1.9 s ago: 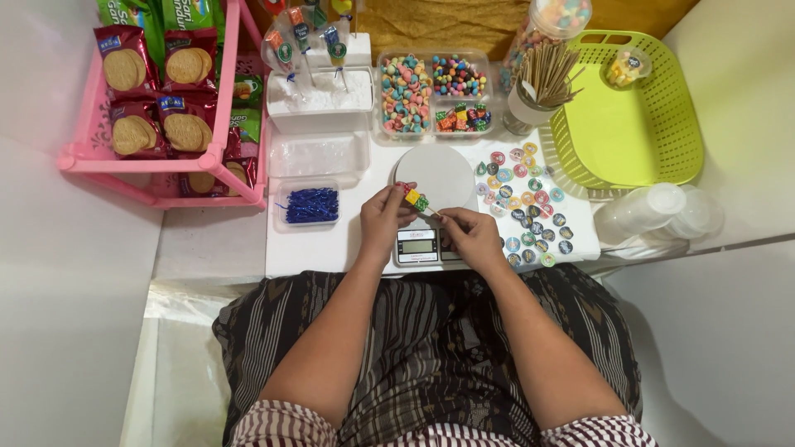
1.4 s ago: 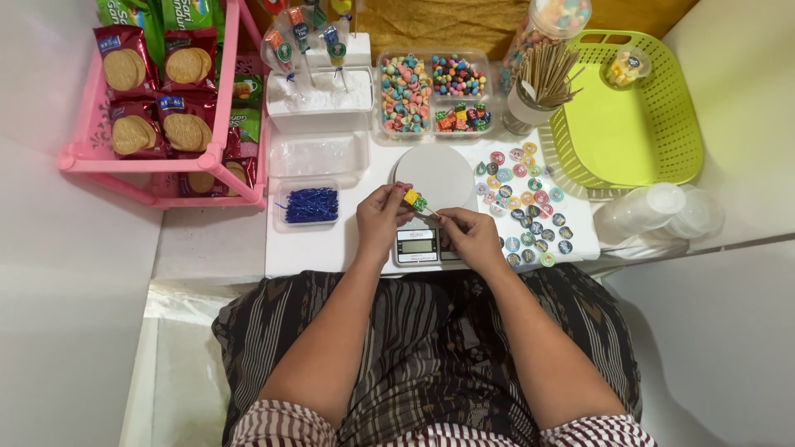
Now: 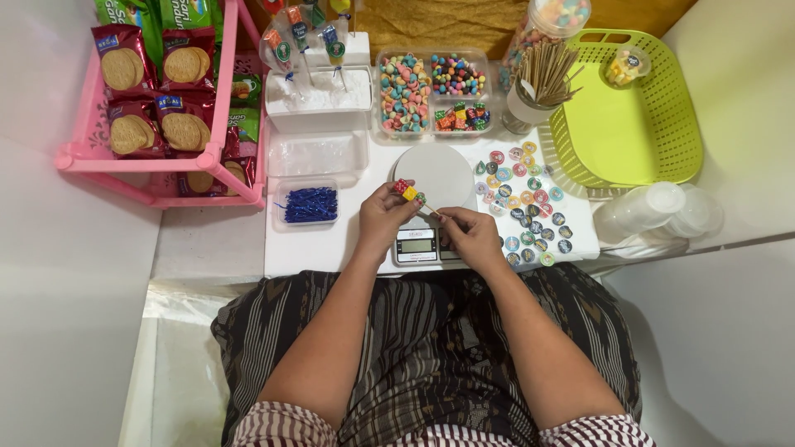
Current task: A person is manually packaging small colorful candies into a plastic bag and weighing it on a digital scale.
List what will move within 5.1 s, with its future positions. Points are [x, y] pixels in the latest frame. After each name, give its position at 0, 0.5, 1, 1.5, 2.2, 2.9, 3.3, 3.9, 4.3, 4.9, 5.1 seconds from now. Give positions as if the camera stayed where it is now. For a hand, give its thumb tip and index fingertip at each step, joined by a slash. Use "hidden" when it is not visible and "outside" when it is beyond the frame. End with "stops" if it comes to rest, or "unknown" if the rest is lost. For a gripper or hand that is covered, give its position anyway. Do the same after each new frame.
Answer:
skewer with red, yellow and green candy cubes: [414, 196] [415, 199] [415, 197] [430, 187] [438, 184] stops
small clear plastic bag: hidden hidden hidden hidden hidden hidden [319, 159] [402, 201] [436, 224] [433, 198] [430, 202]
left hand: [419, 203]/[409, 183] [397, 188]/[404, 185] [396, 186]/[404, 183] [390, 186]/[399, 184] [358, 171]/[340, 162] [361, 170]/[347, 168] [347, 169]/[344, 166] [396, 196]/[411, 162] [418, 237]/[425, 211] [426, 212]/[409, 167] [419, 203]/[411, 176]
right hand: [444, 222]/[435, 216] [444, 220]/[436, 216] [444, 220]/[435, 216] [459, 212]/[452, 206] [466, 207]/[463, 202] [466, 208]/[462, 202] [466, 208]/[462, 202] [464, 202]/[462, 186] [467, 210]/[468, 206] [476, 197]/[474, 210] [468, 200]/[468, 220]

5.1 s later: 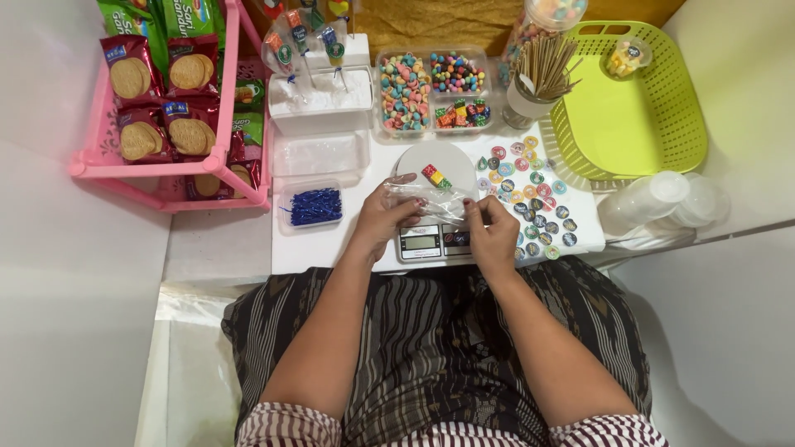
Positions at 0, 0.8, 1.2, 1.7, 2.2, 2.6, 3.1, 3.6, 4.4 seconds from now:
skewer with red, yellow and green candy cubes: [440, 180] [441, 180] [443, 177] [433, 189] [423, 193] [417, 187] [414, 189] [415, 188] [404, 187]
small clear plastic bag: [431, 202] [389, 180] [392, 179] [412, 185] [422, 196] [427, 197] [428, 197] [429, 197] [416, 198]
left hand: [420, 204]/[412, 176] [377, 181]/[362, 163] [378, 182]/[363, 164] [406, 193]/[387, 159] [408, 194]/[407, 178] [405, 194]/[403, 179] [414, 194]/[412, 176] [416, 196]/[414, 178] [415, 196]/[407, 187]
right hand: [468, 199]/[470, 219] [474, 210]/[472, 204] [476, 206]/[474, 200] [472, 208]/[468, 202] [463, 208]/[461, 197] [467, 204]/[466, 197] [463, 207]/[464, 200] [465, 205]/[462, 198] [451, 213]/[450, 207]

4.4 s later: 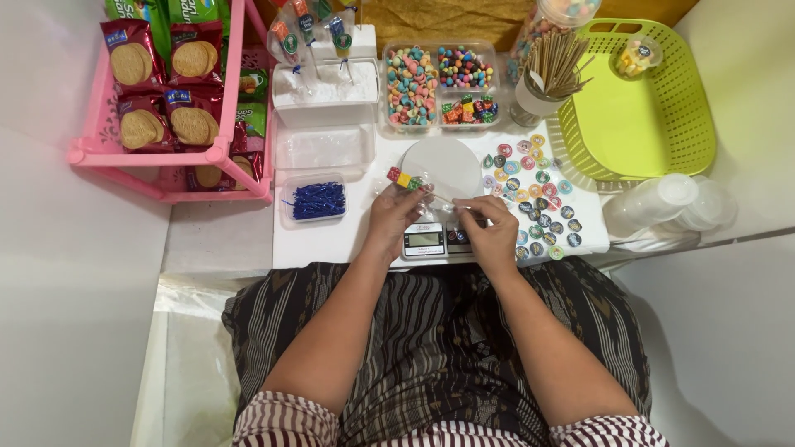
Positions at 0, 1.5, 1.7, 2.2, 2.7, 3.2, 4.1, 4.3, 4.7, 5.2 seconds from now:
skewer with red, yellow and green candy cubes: [410, 183] [428, 189] [427, 188] [427, 187] [430, 190] [436, 190] [453, 180] [454, 179] [441, 185] [442, 181]
small clear plastic bag: [422, 194] [436, 197] [436, 195] [433, 194] [434, 192] [438, 193] [451, 185] [451, 184] [440, 186] [442, 183]
left hand: [421, 192]/[413, 183] [440, 202]/[433, 186] [440, 200]/[432, 184] [435, 200]/[427, 185] [441, 204]/[432, 190] [441, 208]/[433, 187] [442, 209]/[444, 205] stops

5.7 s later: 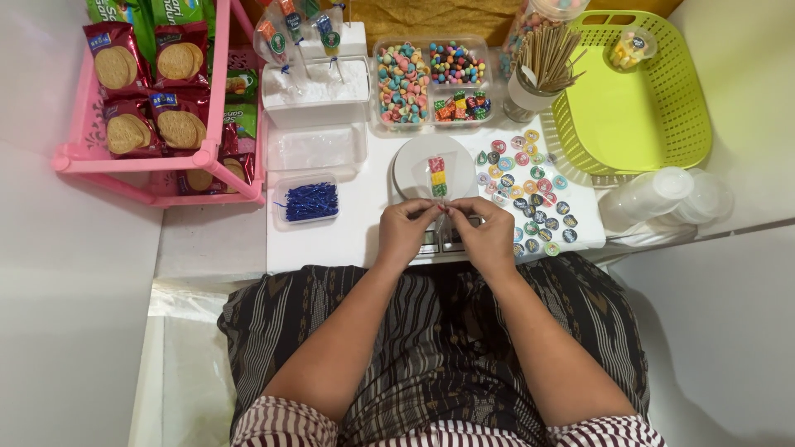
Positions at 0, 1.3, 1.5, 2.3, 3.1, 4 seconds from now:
skewer with red, yellow and green candy cubes: [439, 183] [461, 199] [464, 202] [466, 205] [465, 203] [431, 176]
small clear plastic bag: [439, 184] [459, 203] [461, 205] [464, 207] [463, 205] [431, 180]
left hand: [441, 210]/[439, 209] [457, 225]/[452, 225] [459, 228]/[452, 225] [457, 228]/[453, 224] [458, 226]/[455, 225] [440, 201]/[434, 200]
right hand: [450, 213]/[448, 209] [465, 204]/[471, 179] [475, 193]/[474, 179] [469, 199]/[475, 172] [471, 194]/[476, 169] [447, 203]/[450, 191]

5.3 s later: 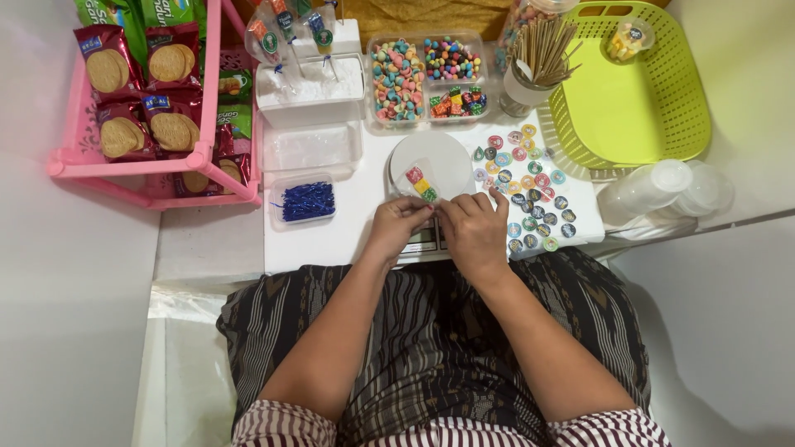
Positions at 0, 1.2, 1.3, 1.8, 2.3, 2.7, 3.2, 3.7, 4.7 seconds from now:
left hand: [432, 209]/[429, 205] [393, 179]/[400, 184] [404, 186]/[406, 179] [394, 199]/[407, 180] [404, 196]/[404, 190] [415, 200]/[408, 195] [412, 194]/[405, 192] [402, 189]/[409, 186] [314, 206]/[316, 200]
right hand: [440, 208]/[441, 203] [448, 196]/[445, 200] [457, 194]/[452, 197] [455, 197]/[451, 196] [455, 197]/[447, 197] [453, 198]/[444, 198] [450, 197]/[443, 197] [456, 197]/[448, 198] [460, 197]/[451, 199]

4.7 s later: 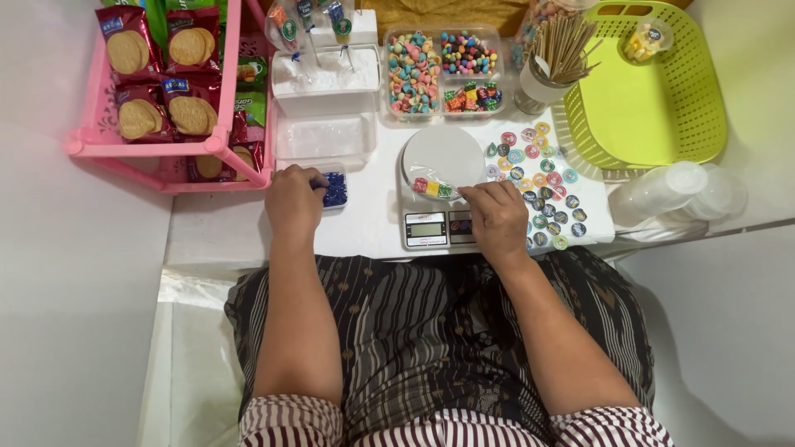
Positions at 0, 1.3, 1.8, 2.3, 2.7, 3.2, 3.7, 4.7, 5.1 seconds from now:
blue twist tie: hidden [318, 169] [311, 171] [308, 175] [302, 172] [276, 164] [415, 170] [452, 200] [455, 200]
left hand: [320, 195]/[323, 189] [316, 186]/[316, 176] [308, 182]/[312, 173] [307, 185]/[315, 175] [297, 178]/[311, 167] [284, 166]/[297, 146] [421, 199]/[417, 180] [452, 207]/[448, 201] [453, 210]/[450, 200]

